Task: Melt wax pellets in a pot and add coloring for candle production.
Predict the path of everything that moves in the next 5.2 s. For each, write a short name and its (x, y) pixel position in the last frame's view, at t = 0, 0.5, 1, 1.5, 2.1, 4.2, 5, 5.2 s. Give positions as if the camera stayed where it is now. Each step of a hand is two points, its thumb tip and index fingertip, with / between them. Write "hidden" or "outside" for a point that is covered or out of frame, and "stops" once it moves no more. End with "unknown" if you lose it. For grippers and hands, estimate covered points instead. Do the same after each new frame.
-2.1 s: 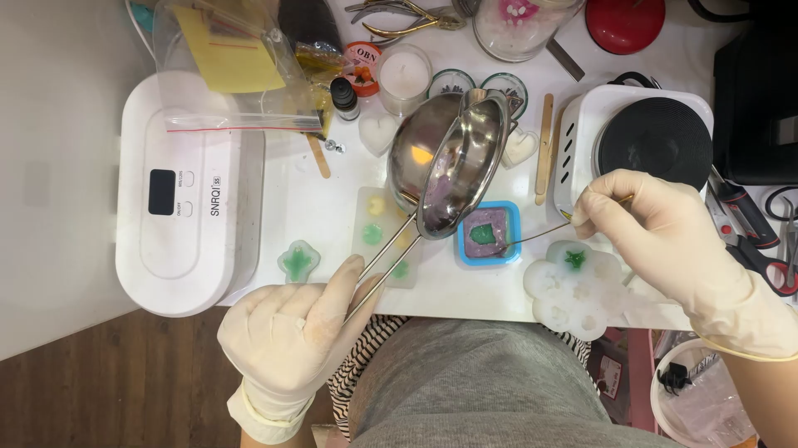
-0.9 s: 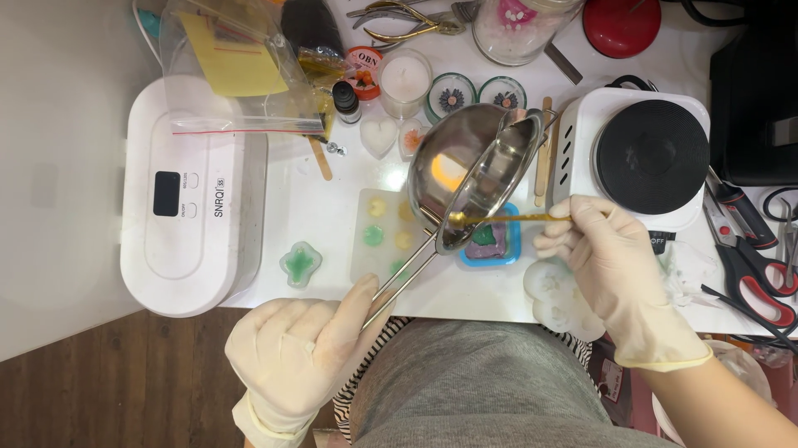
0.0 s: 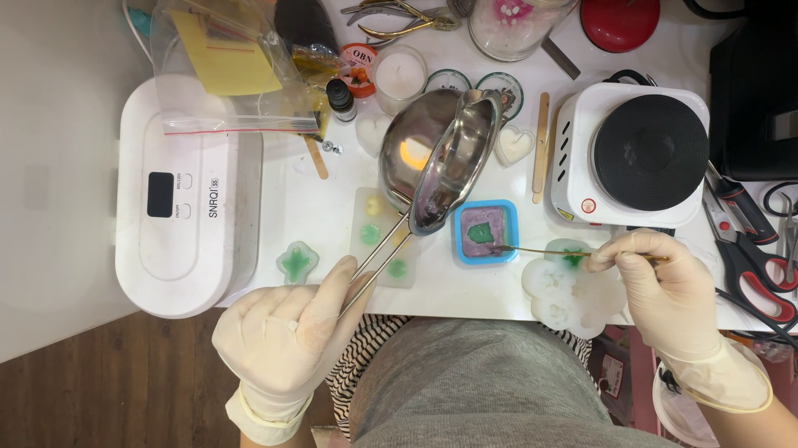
steel melting pot with wire handle: (440, 157) (443, 157) (444, 159) (450, 161) (477, 164) (789, 196) stops
long gold stirring spoon: (574, 254) (572, 256) (573, 256) (575, 254) (631, 213) (728, 186) stops
glass jar of wax pellets: (511, 25) (511, 25) (511, 25) (511, 25) (511, 25) outside (585, 0) (615, 23)
glass jar lid: hidden hidden hidden hidden outside outside outside (668, 31)
pink plastic scoop: (512, 10) (512, 10) (512, 10) (512, 10) (512, 10) outside outside (620, 0)
left hand: (364, 280)/(348, 261) (365, 279)/(349, 260) (363, 281)/(350, 260) (363, 283)/(350, 261) (369, 288)/(350, 264) (558, 45)/outside (589, 24)/outside (623, 82)/outside
right hand: (620, 255)/(610, 256) (615, 257)/(605, 260) (617, 256)/(606, 260) (621, 252)/(610, 256) (716, 209)/(701, 233) unknown

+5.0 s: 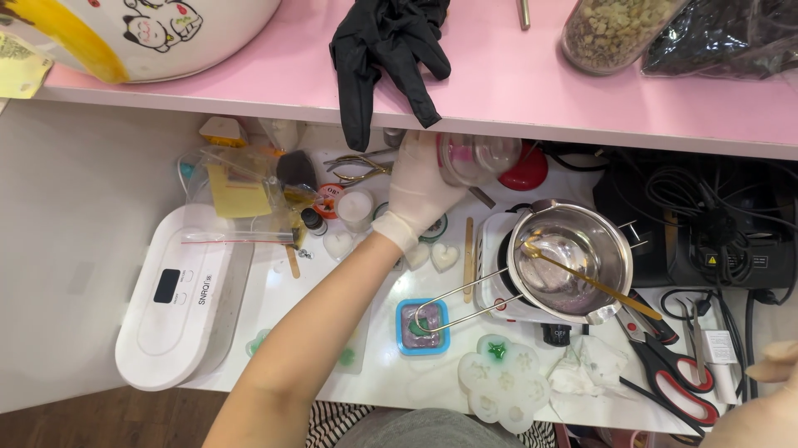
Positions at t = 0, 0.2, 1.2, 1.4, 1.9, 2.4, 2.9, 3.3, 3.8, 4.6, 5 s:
glass jar of wax pellets: (464, 159) (466, 176) (384, 284) (383, 332) (344, 385) (385, 297) (398, 264) (392, 283) (417, 287) (438, 277) (412, 265)
glass jar lid: (491, 152) (494, 182) (444, 238) (490, 206) (427, 267) (344, 202) (367, 173) (347, 188) (378, 194) (403, 182) (387, 178)
pink plastic scoop: (459, 154) (459, 166) (382, 295) (374, 337) (341, 401) (376, 306) (402, 262) (407, 248) (404, 257) (476, 252) (598, 227)
left hand: (476, 170)/(452, 115) (488, 207)/(460, 131) (396, 369)/(368, 212) (381, 421)/(365, 270) outside/(387, 307) (394, 370)/(352, 234) (417, 335)/(382, 211) (411, 345)/(363, 228) (429, 351)/(396, 230) (453, 332)/(418, 216) (428, 320)/(399, 204)

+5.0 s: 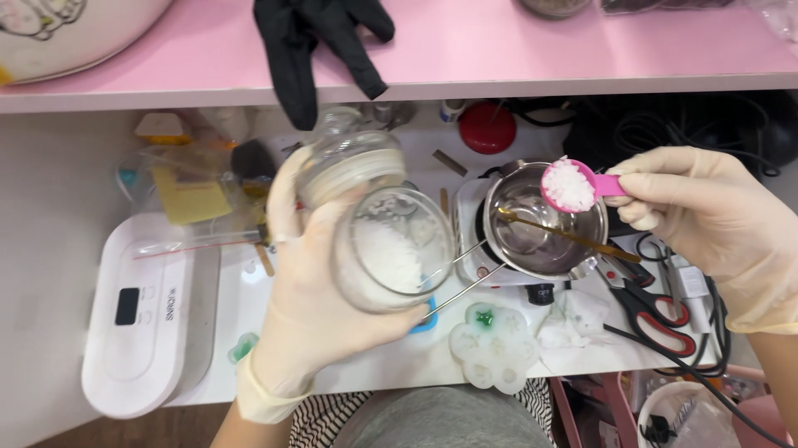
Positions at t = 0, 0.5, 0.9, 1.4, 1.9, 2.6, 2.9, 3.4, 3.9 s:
glass jar of wax pellets: (391, 250) (398, 243) (417, 240) (422, 246) (422, 242) (421, 223) (431, 220) (393, 277) (354, 258)
glass jar lid: (349, 158) (351, 157) (382, 150) (399, 144) (397, 143) (384, 145) (393, 142) (409, 171) (434, 192)
pink plastic scoop: (580, 185) (564, 200) (547, 193) (417, 254) (475, 218) (582, 203) (551, 193) (388, 258) (340, 252)
left hand: (416, 305)/(368, 187) (422, 297)/(374, 177) (436, 293)/(396, 180) (438, 295)/(408, 182) (448, 294)/(398, 180) (439, 274)/(401, 163) (452, 268)/(408, 164) (404, 346)/(381, 212) (380, 328)/(343, 193)
right hand: (638, 177)/(615, 173) (607, 236)/(590, 210) (603, 223)/(597, 202) (454, 251)/(447, 239) (524, 202)/(507, 206) (638, 236)/(597, 210) (603, 215)/(596, 198) (446, 115)/(423, 112) (392, 187)/(374, 140)

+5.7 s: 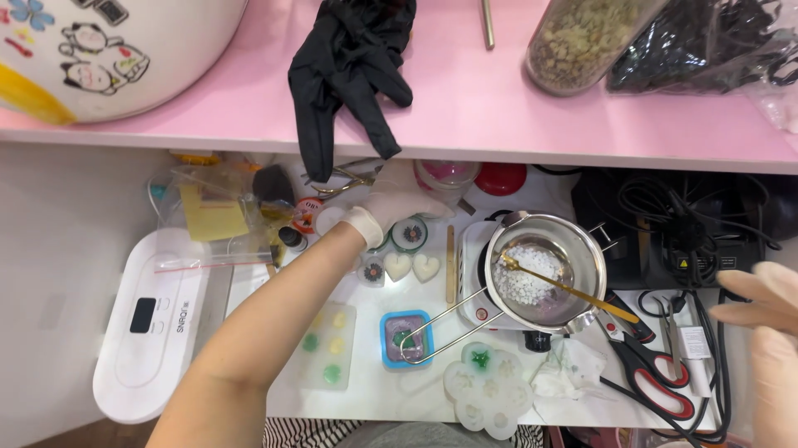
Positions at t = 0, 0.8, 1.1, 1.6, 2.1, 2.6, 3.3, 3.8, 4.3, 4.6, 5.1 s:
steel melting pot with wire handle: (545, 271) (545, 271) (542, 278) (396, 354) (18, 309) outside outside outside outside outside outside
long gold stirring spoon: (567, 289) (594, 260) (586, 257) (237, 409) outside outside outside outside outside outside outside
glass jar of wax pellets: (446, 180) (462, 159) (462, 159) hidden hidden hidden hidden hidden hidden hidden hidden
pink plastic scoop: (445, 167) (467, 143) (467, 143) hidden hidden hidden hidden hidden hidden hidden hidden
left hand: (450, 217)/(431, 161) (500, 321)/(470, 238) (463, 344)/(460, 316) outside/(294, 422) outside/(17, 434) outside outside outside outside outside outside
right hand: (763, 332)/(764, 277) (624, 296)/(640, 270) (615, 285)/(628, 259) (453, 321)/(446, 300) (65, 265)/(52, 257) outside (18, 237)/(22, 223) (35, 322)/outside (60, 346)/(15, 358) (63, 355)/(5, 350) (44, 338)/(19, 339)

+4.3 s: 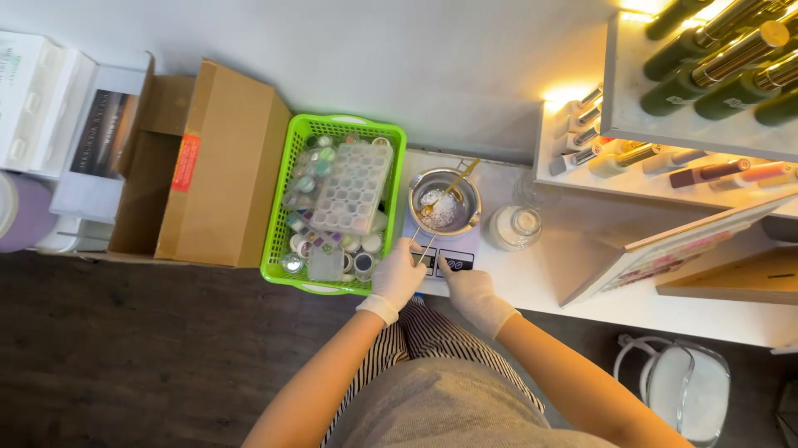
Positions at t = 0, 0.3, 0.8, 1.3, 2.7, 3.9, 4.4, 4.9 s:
steel melting pot with wire handle: (444, 202) (443, 202) (440, 202) (428, 201) (432, 190) (432, 190) (458, 191) (450, 197)
long gold stirring spoon: (451, 187) (451, 185) (437, 187) (437, 187) (437, 187) (437, 187) (475, 182) (462, 170)
left hand: (422, 267)/(415, 251) (414, 264)/(403, 245) (408, 258)/(402, 223) (387, 265)/(384, 231) (318, 253)/(321, 253) (358, 250)/(355, 245) (410, 238)/(411, 207) (400, 251)/(400, 219)
right hand: (458, 286)/(441, 253) (456, 300)/(451, 253) (471, 289)/(462, 262) (489, 264)/(484, 254) (496, 257)/(489, 250) (495, 271)/(490, 263) (503, 278)/(500, 273) (500, 280)/(496, 272)

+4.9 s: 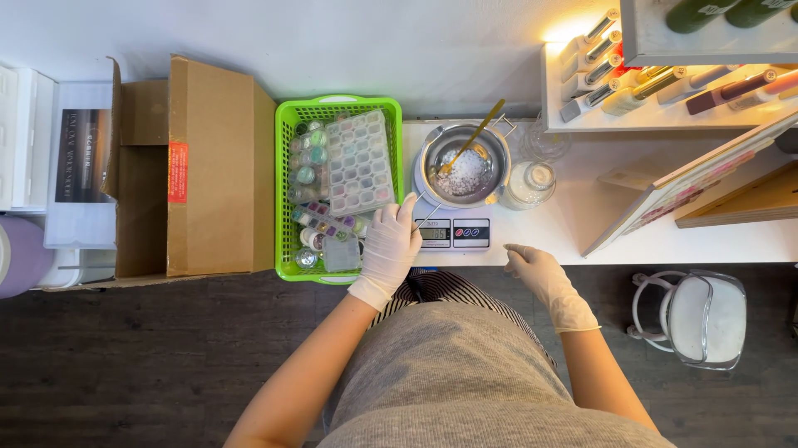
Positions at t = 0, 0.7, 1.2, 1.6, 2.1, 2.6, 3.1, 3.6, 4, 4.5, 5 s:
steel melting pot with wire handle: (463, 164) (440, 162) (439, 160) (434, 160) (436, 168) (421, 169) (422, 180) (450, 178) (440, 178) (427, 176) (426, 174)
long gold stirring spoon: (474, 137) (443, 135) (442, 137) (442, 137) (442, 137) (434, 150) (440, 166) stops
left hand: (411, 227)/(410, 195) (419, 230)/(405, 196) (417, 230)/(403, 195) (413, 232)/(400, 196) (413, 235)/(401, 200) (402, 234)/(388, 200) (400, 242)/(386, 208) (419, 240)/(408, 204) (419, 239)/(408, 204) (418, 239)/(400, 206) (418, 243)/(392, 202)
right hand: (513, 255)/(508, 247) (506, 256)/(502, 249) (479, 259)/(467, 227) (470, 258)/(448, 226) (470, 265)/(452, 229) (473, 278)/(483, 240) (487, 271)/(499, 234) (480, 263)/(468, 229) (477, 260)/(482, 227) stops

